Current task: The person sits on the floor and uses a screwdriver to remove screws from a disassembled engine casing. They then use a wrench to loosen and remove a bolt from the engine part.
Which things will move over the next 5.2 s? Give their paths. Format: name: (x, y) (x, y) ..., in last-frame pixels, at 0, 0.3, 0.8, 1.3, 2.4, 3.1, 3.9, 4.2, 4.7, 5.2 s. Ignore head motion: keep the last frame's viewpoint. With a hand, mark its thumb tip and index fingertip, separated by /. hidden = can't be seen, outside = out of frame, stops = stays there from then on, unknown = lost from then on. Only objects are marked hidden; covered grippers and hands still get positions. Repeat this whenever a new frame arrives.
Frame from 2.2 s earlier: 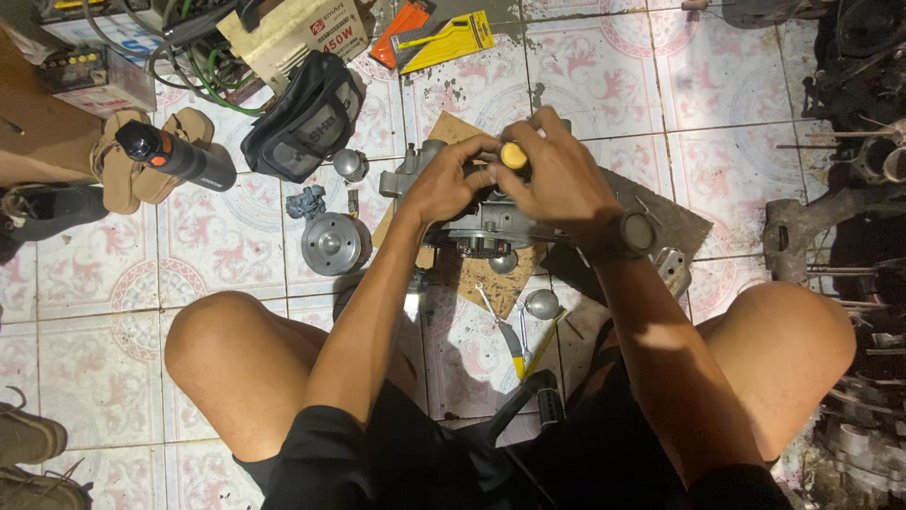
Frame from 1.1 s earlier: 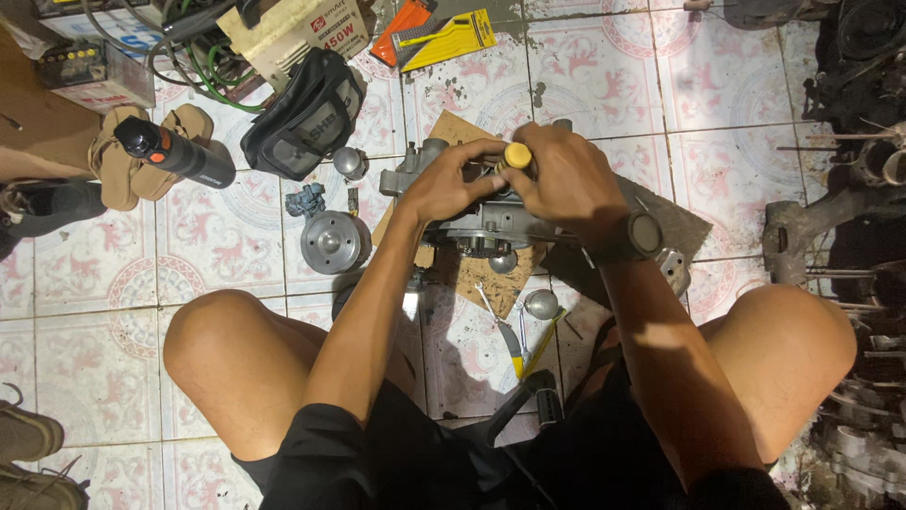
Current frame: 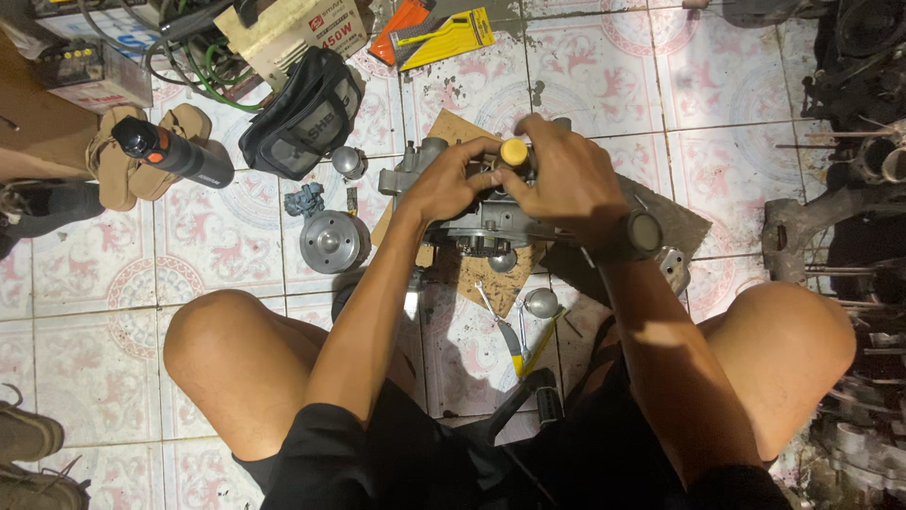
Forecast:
right hand: (506, 181)/(517, 142) (505, 177)/(520, 148) (510, 171)/(524, 146) (509, 177)/(511, 140) (507, 173)/(532, 159) (509, 172)/(518, 147) (493, 177)/(511, 147) (503, 170)/(528, 161) (492, 177)/(509, 145) (499, 171)/(514, 156)

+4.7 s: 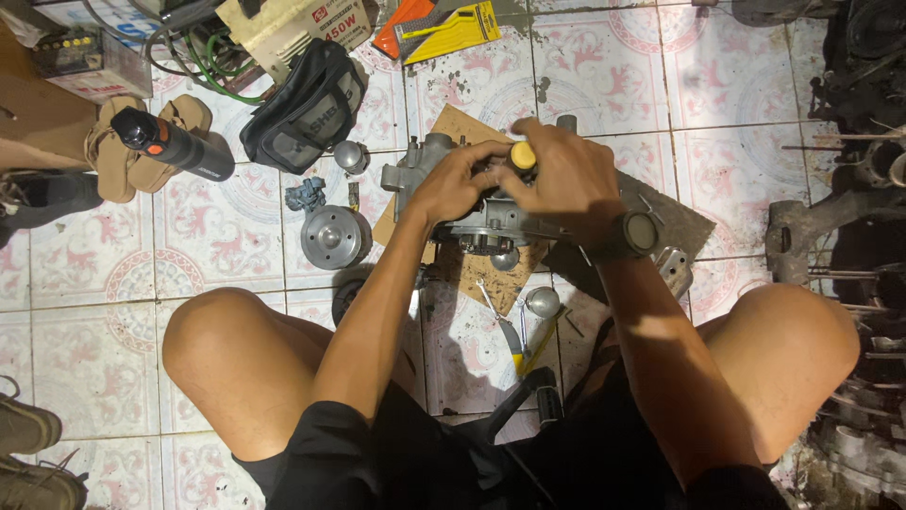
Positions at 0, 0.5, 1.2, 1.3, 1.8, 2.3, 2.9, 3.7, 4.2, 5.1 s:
yellow and black screwdriver: (522, 157) (522, 157) (521, 155) (523, 157) (520, 152) (525, 149) hidden hidden (575, 164) (747, 238)
left hand: (506, 175)/(520, 151) (504, 173)/(521, 153) (508, 176)/(523, 148) (504, 175)/(518, 153) (505, 174)/(516, 150) (501, 173)/(511, 142) (453, 167)/(470, 165) (455, 167)/(470, 168) (505, 159)/(513, 163) (596, 315)/(595, 309)
right hand: (500, 174)/(517, 142) (507, 169)/(522, 154) (501, 166)/(531, 154) (504, 169)/(519, 150) (511, 168)/(526, 151) (513, 169)/(528, 148) (504, 185)/(512, 168) (497, 170)/(523, 162) (550, 174)/(559, 162) (746, 248)/(750, 223)

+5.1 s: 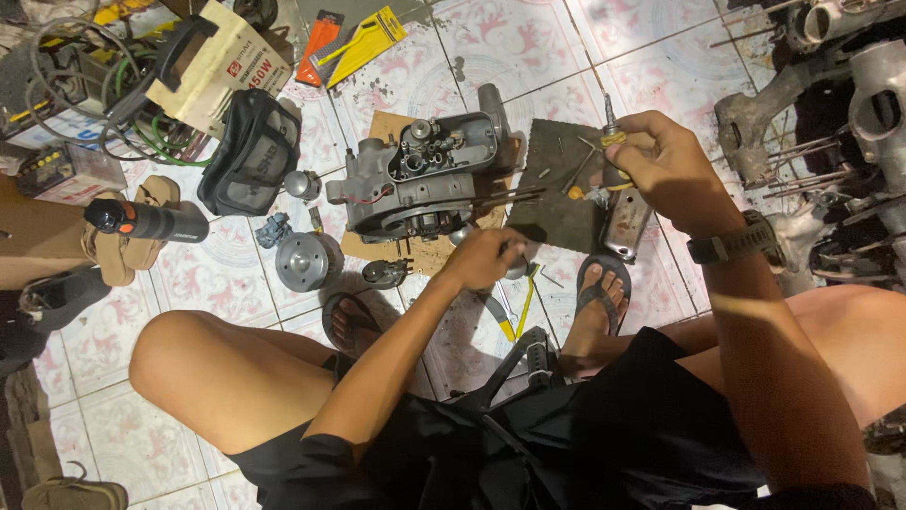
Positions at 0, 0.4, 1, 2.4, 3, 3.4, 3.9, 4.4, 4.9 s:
yellow and black screwdriver: (613, 139) (604, 149) (671, 117) (591, 127) (436, 312) (357, 379) (358, 374) (356, 340) (377, 368)
small metal screw: hidden hidden hidden hidden hidden (345, 330) (301, 356) (292, 343) (294, 370)
left hand: (523, 257)/(526, 252) (520, 264)/(521, 261) (512, 227)/(518, 208) (553, 249)/(554, 254) (423, 302)/(430, 294) (355, 351)/(367, 330) (290, 356)/(303, 347) (298, 348)/(303, 340) (311, 377)/(310, 368)
right hand: (611, 148)/(614, 124) (598, 160)/(602, 137) (675, 92)/(672, 97) (595, 131)/(596, 130) (426, 319)/(441, 305) (319, 388)/(350, 363) (336, 383)/(343, 357) (339, 355)/(352, 335) (368, 381)/(371, 367)

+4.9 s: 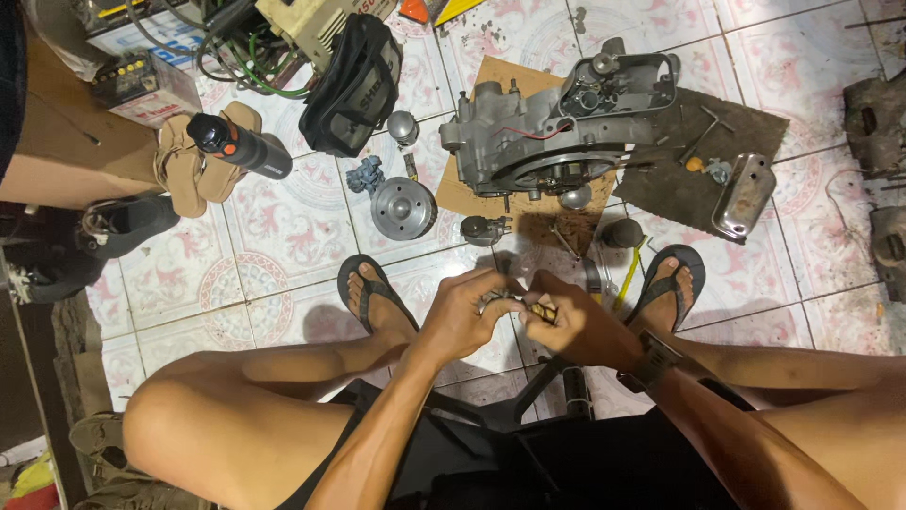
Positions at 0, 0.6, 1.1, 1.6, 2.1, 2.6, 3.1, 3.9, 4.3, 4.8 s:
yellow and black screwdriver: (541, 309) (524, 296) (512, 282) (515, 287) (518, 283) (520, 288) (516, 283) (507, 281) (471, 245) (474, 221)
small metal screw: (498, 295) (480, 266) (467, 246) (474, 255) (497, 267) (495, 272) (490, 261) (485, 258) hidden hidden
left hand: (518, 303)/(518, 294) (493, 272)/(506, 271) (456, 249)/(466, 242) (466, 248)/(476, 238) (490, 262)/(498, 250) (488, 265)/(494, 253) (488, 260)/(500, 248) (481, 254)/(493, 249) (460, 216)/(460, 219) (470, 197)/(470, 199)
right hand: (531, 322)/(533, 307) (507, 307)/(511, 293) (508, 294)/(508, 278) (500, 294)/(509, 283) (498, 290)/(507, 277) (500, 296)/(511, 282) (502, 289)/(509, 275) (485, 293)/(506, 273) (460, 240)/(466, 243) (464, 215)/(467, 220)

